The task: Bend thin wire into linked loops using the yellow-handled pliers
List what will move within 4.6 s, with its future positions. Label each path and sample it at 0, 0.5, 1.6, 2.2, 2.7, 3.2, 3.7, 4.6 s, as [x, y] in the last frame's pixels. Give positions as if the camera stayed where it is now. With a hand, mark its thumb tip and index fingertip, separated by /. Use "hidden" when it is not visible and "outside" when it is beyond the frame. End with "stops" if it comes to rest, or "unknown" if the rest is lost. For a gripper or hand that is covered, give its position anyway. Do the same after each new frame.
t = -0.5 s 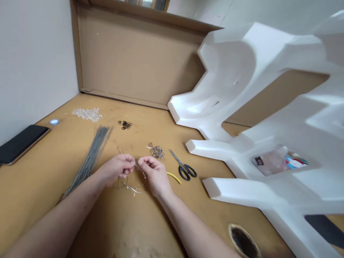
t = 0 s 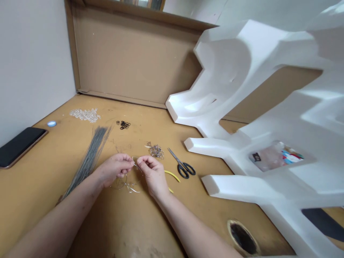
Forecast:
left hand: [138, 163]/[130, 165] [136, 163]/[130, 163] [133, 166]/[132, 167] [134, 170]/[130, 170] [136, 168]/[131, 169] [136, 167]/[132, 170] [135, 171]/[132, 172] [133, 166]/[129, 168]
right hand: [137, 159]/[138, 162] [135, 160]/[136, 163] [135, 169]/[134, 171] [134, 164]/[135, 166] [136, 163]/[137, 164] [136, 163]/[137, 165] [134, 163]/[136, 167] [169, 174]/[168, 176]

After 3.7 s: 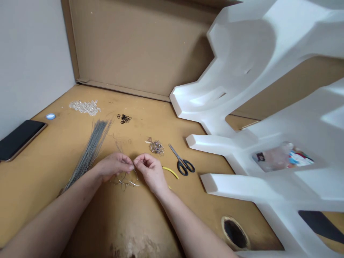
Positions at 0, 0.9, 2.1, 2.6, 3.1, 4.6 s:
yellow-handled pliers: [164, 168] [160, 169] [148, 169] [147, 169] [147, 169] [143, 165]
left hand: [134, 168]/[131, 168] [132, 163]/[128, 164] [130, 158]/[125, 160] [130, 159]/[125, 161] [130, 160]/[125, 161] [131, 157]/[128, 154]
right hand: [133, 160]/[135, 164] [168, 171]/[168, 173] [146, 171]/[146, 174] [145, 172]/[147, 177] [145, 172]/[144, 175] [141, 166]/[137, 169]

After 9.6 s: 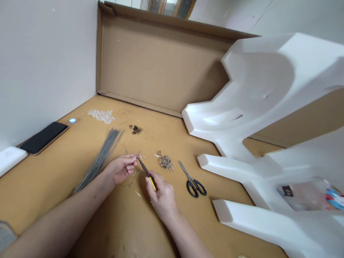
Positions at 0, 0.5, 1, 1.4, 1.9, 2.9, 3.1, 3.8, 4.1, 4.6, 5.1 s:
thin wire loops: [133, 177] [132, 177] [131, 176] [130, 176] [131, 176] [131, 177] [131, 176] [145, 181] [144, 182] [140, 187] [135, 177]
yellow-handled pliers: [149, 176] [149, 176] [149, 177] [148, 178] [150, 176] [149, 176] [148, 176] [158, 170] [155, 172] [154, 174] [155, 174]
left hand: [136, 159]/[139, 156] [137, 158]/[135, 157] [139, 158]/[135, 159] [139, 158]/[135, 159] [140, 159]/[136, 159] [138, 158]/[135, 160] [137, 156]/[133, 158] [147, 175]/[145, 177] [147, 176]/[144, 177] [146, 176]/[144, 178] [138, 165]/[136, 166]
right hand: [148, 177]/[143, 173] [147, 178]/[144, 173] [148, 178]/[144, 174] [147, 178]/[142, 176] [149, 178]/[144, 173] [147, 178]/[143, 172] [146, 178]/[143, 173] [152, 173]/[152, 169] [151, 176]/[151, 171] [150, 178]/[149, 173] [153, 180]/[153, 170]

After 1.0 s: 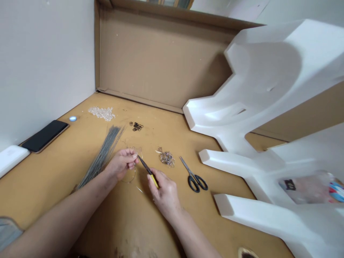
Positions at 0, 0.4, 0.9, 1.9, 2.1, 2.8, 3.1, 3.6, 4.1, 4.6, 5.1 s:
thin wire loops: [133, 173] [132, 173] [133, 173] [133, 173] [132, 172] [147, 177] [146, 178] [142, 183] [137, 173] [133, 175] [134, 175]
yellow-handled pliers: [150, 173] [150, 175] [151, 172] [150, 172] [150, 172] [159, 166] [156, 168] [155, 171] [157, 171] [151, 169] [151, 168]
left hand: [141, 155]/[136, 156] [140, 155]/[136, 155] [142, 156]/[137, 156] [140, 155]/[137, 157] [138, 153]/[134, 155] [148, 172]/[146, 173] [148, 172]/[146, 173] [147, 173]/[145, 174] [139, 161]/[137, 163] stops
right hand: [150, 174]/[145, 170] [148, 174]/[143, 172] [150, 174]/[146, 170] [148, 174]/[145, 168] [148, 174]/[145, 169] [153, 169]/[154, 165] [152, 172]/[152, 168] [152, 174]/[150, 169] [154, 176]/[154, 166] [157, 171]/[152, 165] [159, 171]/[151, 166]

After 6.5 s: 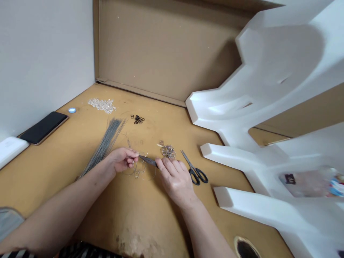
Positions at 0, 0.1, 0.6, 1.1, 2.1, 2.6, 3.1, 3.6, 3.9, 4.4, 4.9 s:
yellow-handled pliers: [154, 163] [156, 161] [155, 163] [154, 164] [155, 165] [155, 164] [155, 165] [155, 166] [154, 166] [165, 162] [158, 163]
left hand: [139, 157]/[136, 156] [139, 158]/[137, 156] [138, 156]/[137, 155] [137, 158]/[137, 155] [139, 157]/[137, 154] [139, 157]/[137, 155] [139, 158]/[137, 155] [141, 158]/[137, 157] [141, 158]/[137, 157] [140, 156]/[137, 156] [147, 165]/[145, 166]
right hand: [163, 165]/[154, 159] [165, 164]/[156, 158] [157, 166]/[155, 158] [156, 167]/[153, 160] [155, 168]/[154, 161] [156, 167]/[154, 161] [156, 168]/[155, 162] [156, 168]/[154, 165] [156, 169]/[155, 166] [158, 165]/[157, 159] [151, 165]/[150, 161]

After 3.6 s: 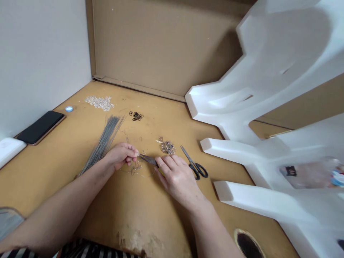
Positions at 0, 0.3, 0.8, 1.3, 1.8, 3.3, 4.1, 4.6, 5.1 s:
thin wire loops: [134, 166] [134, 165] [136, 163] [143, 169] [136, 165] [138, 166] [140, 165] [140, 166] [137, 167]
yellow-handled pliers: [154, 162] [154, 162] [164, 158] [157, 159] [158, 162] stops
left hand: [140, 155]/[136, 154] [140, 154]/[136, 154] [139, 153]/[136, 153] [147, 162]/[144, 162] [139, 155]/[138, 154] [138, 154]/[136, 153] [139, 154]/[136, 151] [138, 156]/[137, 153] [139, 158]/[138, 156]

